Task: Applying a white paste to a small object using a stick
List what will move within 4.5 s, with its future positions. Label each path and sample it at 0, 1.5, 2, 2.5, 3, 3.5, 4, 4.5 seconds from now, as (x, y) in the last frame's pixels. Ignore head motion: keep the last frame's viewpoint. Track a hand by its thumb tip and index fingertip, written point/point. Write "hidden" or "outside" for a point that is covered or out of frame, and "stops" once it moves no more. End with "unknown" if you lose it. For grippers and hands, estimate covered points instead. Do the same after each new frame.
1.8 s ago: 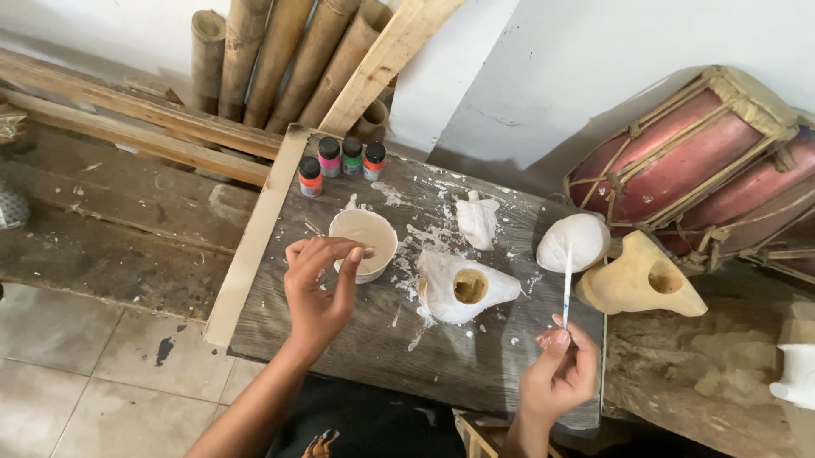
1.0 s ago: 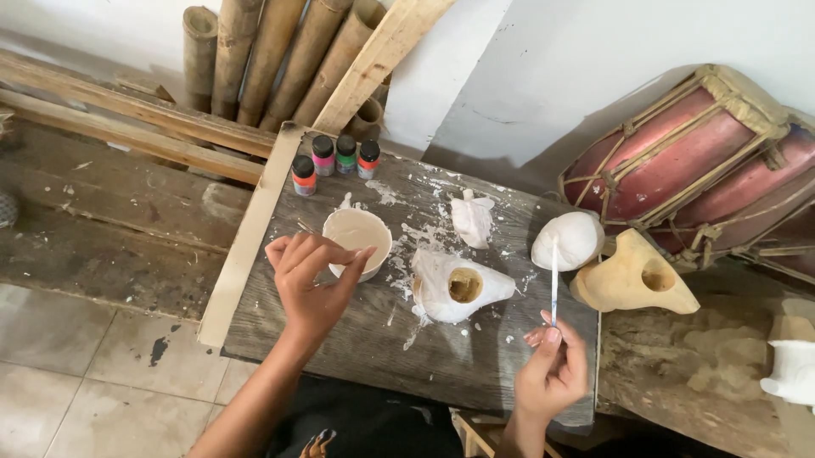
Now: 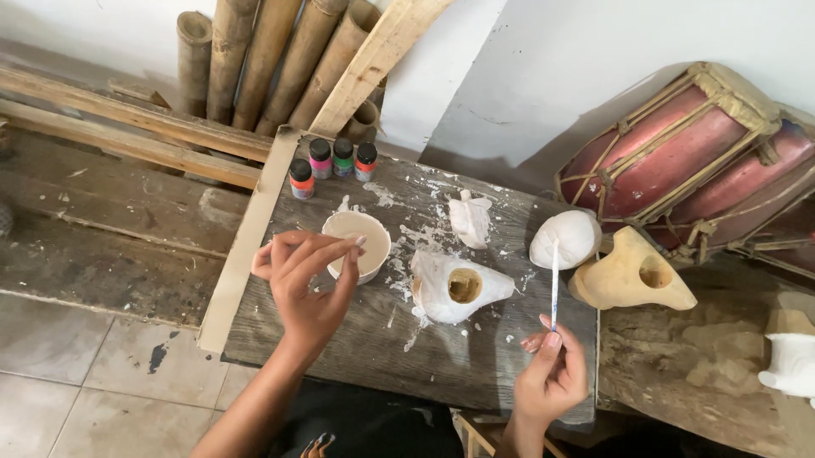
thin white-coated paintbrush: (555, 288) (555, 290) (554, 288) (556, 286) (536, 282) (511, 299) (511, 305) (486, 301)
white cup of paste: (357, 246) (357, 246) (357, 246) (357, 246) (357, 246) (357, 246) (363, 258) (393, 259)
left hand: (351, 246)/(359, 246) (382, 245)/(375, 240) (391, 253)/(381, 248) (380, 247)/(377, 235) (364, 249)/(356, 257) (377, 293)/(290, 213) (379, 274)/(304, 234) (385, 286)/(353, 261)
right hand: (556, 335)/(549, 322) (558, 340)/(553, 327) (558, 338)/(553, 324) (558, 336)/(557, 321) (555, 336)/(560, 320) (560, 338)/(556, 330) (560, 334)/(560, 334) (523, 323)/(519, 312)

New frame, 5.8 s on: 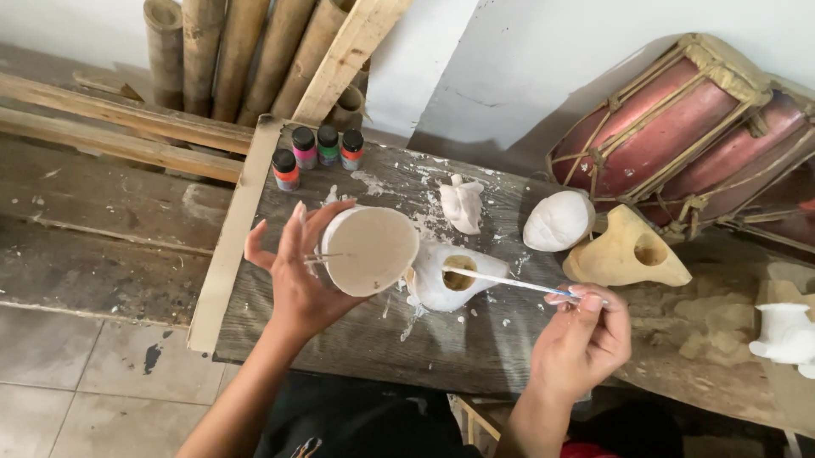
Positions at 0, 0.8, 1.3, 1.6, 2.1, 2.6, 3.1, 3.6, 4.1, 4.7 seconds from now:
thin white-coated paintbrush: (509, 282) (496, 277) (496, 276) (501, 296) (492, 257) (502, 279) (502, 260) (495, 260) (497, 290) (495, 288)
white cup of paste: (369, 251) (347, 248) (340, 247) stops
left hand: (388, 272)/(302, 213) (365, 280)/(288, 222) (363, 279)/(282, 228) (365, 278)/(284, 236) (365, 280)/(300, 235) (366, 278)/(286, 237) (363, 279)/(297, 239) (370, 276)/(290, 238) (389, 337)/(352, 309) (418, 316)/(401, 270)
right hand: (595, 296)/(578, 299) (557, 281)/(543, 281) (561, 280)/(544, 280) (564, 297)/(548, 300) (558, 257)/(540, 260) (567, 279)/(550, 283) (570, 263)/(554, 266) (565, 261)/(549, 264) (559, 287)/(544, 287) (557, 289)/(538, 291)

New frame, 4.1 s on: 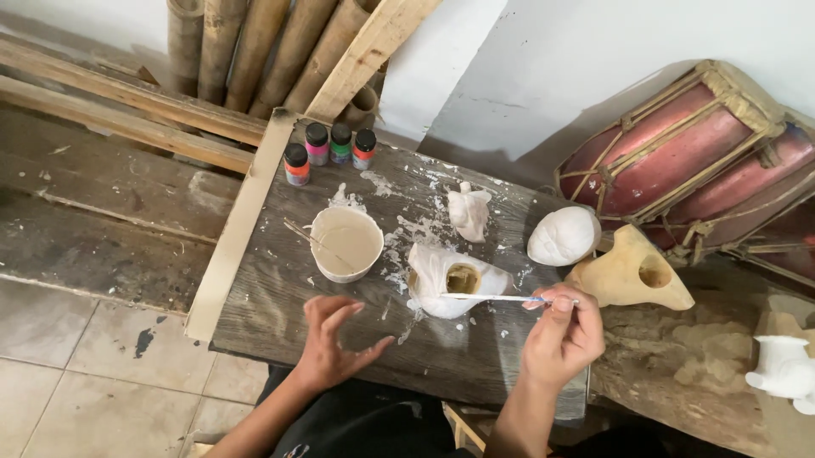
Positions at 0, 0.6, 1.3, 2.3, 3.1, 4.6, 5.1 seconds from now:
thin white-coated paintbrush: (502, 298) (501, 295) (495, 295) (465, 284) (467, 291) (502, 284) (504, 272)
left hand: (389, 337)/(355, 306) (419, 319)/(405, 271) (417, 312)/(410, 268) stops
right hand: (565, 299)/(549, 298) (564, 301)/(544, 301) (555, 297)/(534, 300) (505, 289)/(483, 287) (508, 301)/(488, 306) (571, 284)/(547, 282) (577, 276)/(556, 280)

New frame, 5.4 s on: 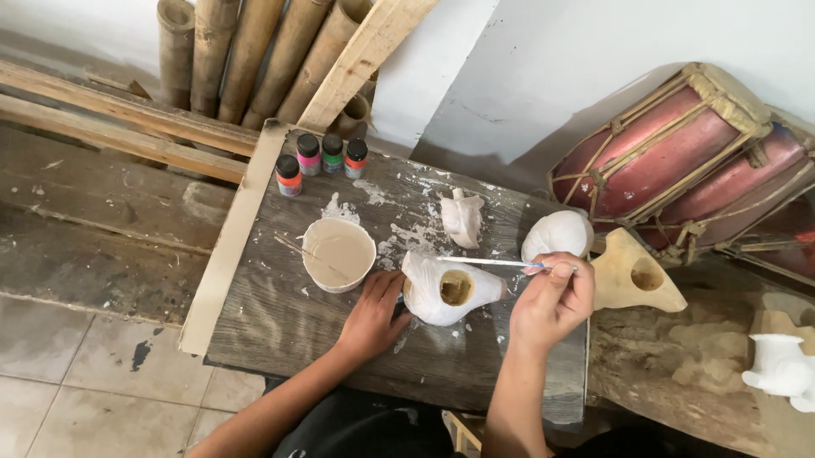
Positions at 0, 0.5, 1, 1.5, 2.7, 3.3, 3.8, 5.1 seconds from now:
thin white-coated paintbrush: (497, 262) (492, 268) (484, 279) (473, 264) (475, 267) (493, 292) (494, 269) (495, 300)
right hand: (568, 266)/(550, 270) (564, 269)/(544, 273) (548, 276)/(528, 281) (536, 267)/(515, 271) (536, 266)/(515, 268) (560, 292)/(540, 295) (563, 275)/(543, 277) (558, 318)/(543, 309)

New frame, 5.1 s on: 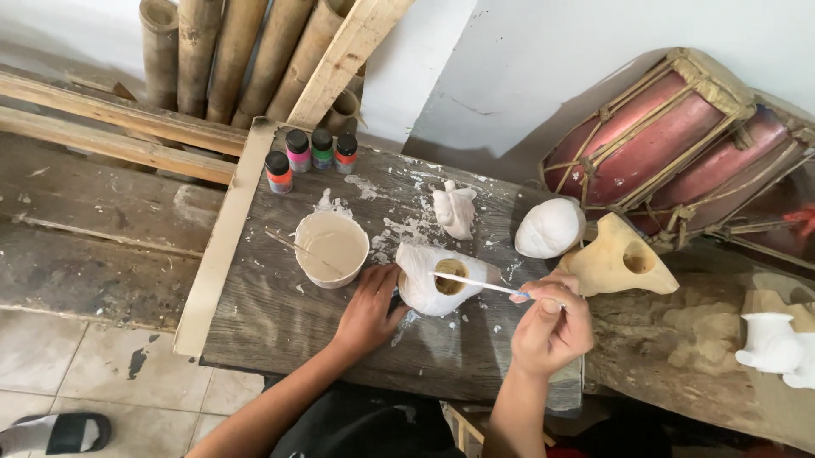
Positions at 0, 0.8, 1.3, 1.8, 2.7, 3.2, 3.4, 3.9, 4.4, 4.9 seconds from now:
thin white-coated paintbrush: (489, 286) (503, 301) (490, 280) (490, 262) (479, 280) (490, 267) (493, 291) (463, 286) (448, 299) (439, 298)
right hand: (551, 301)/(537, 293) (579, 310)/(557, 309) (555, 287)/(537, 287) (561, 273)/(542, 275) (542, 290)/(520, 284) (558, 280)/(539, 277) (558, 298)/(537, 297) (516, 301)/(501, 296) (498, 319)/(474, 324) (483, 326)/(461, 322)

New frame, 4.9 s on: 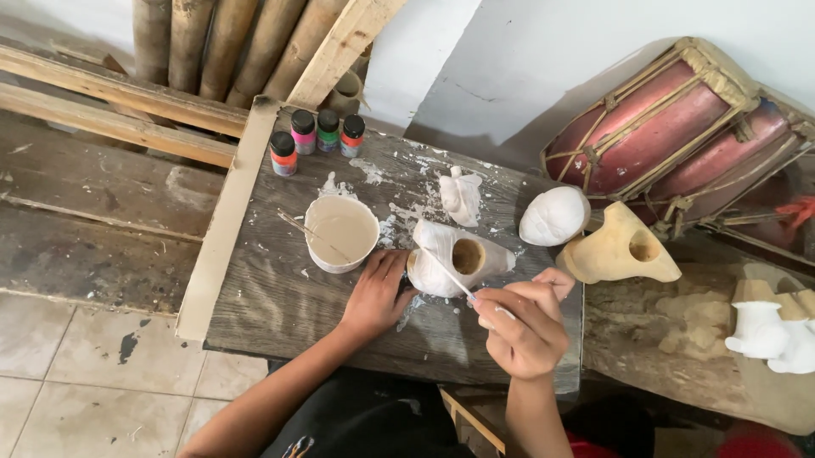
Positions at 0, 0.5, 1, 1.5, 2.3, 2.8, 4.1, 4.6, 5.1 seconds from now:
thin white-coated paintbrush: (456, 281) (468, 288) (489, 309) (500, 273) (507, 254) (507, 259) (487, 251) (480, 263) (496, 241)
right hand: (501, 310)/(478, 306) (509, 307)/(484, 316) (539, 324)/(515, 321) (558, 292)/(534, 286) (575, 276)/(556, 273) (573, 281)/(552, 281) (554, 260)/(532, 257) (546, 269)/(523, 267) (566, 257)/(546, 256)

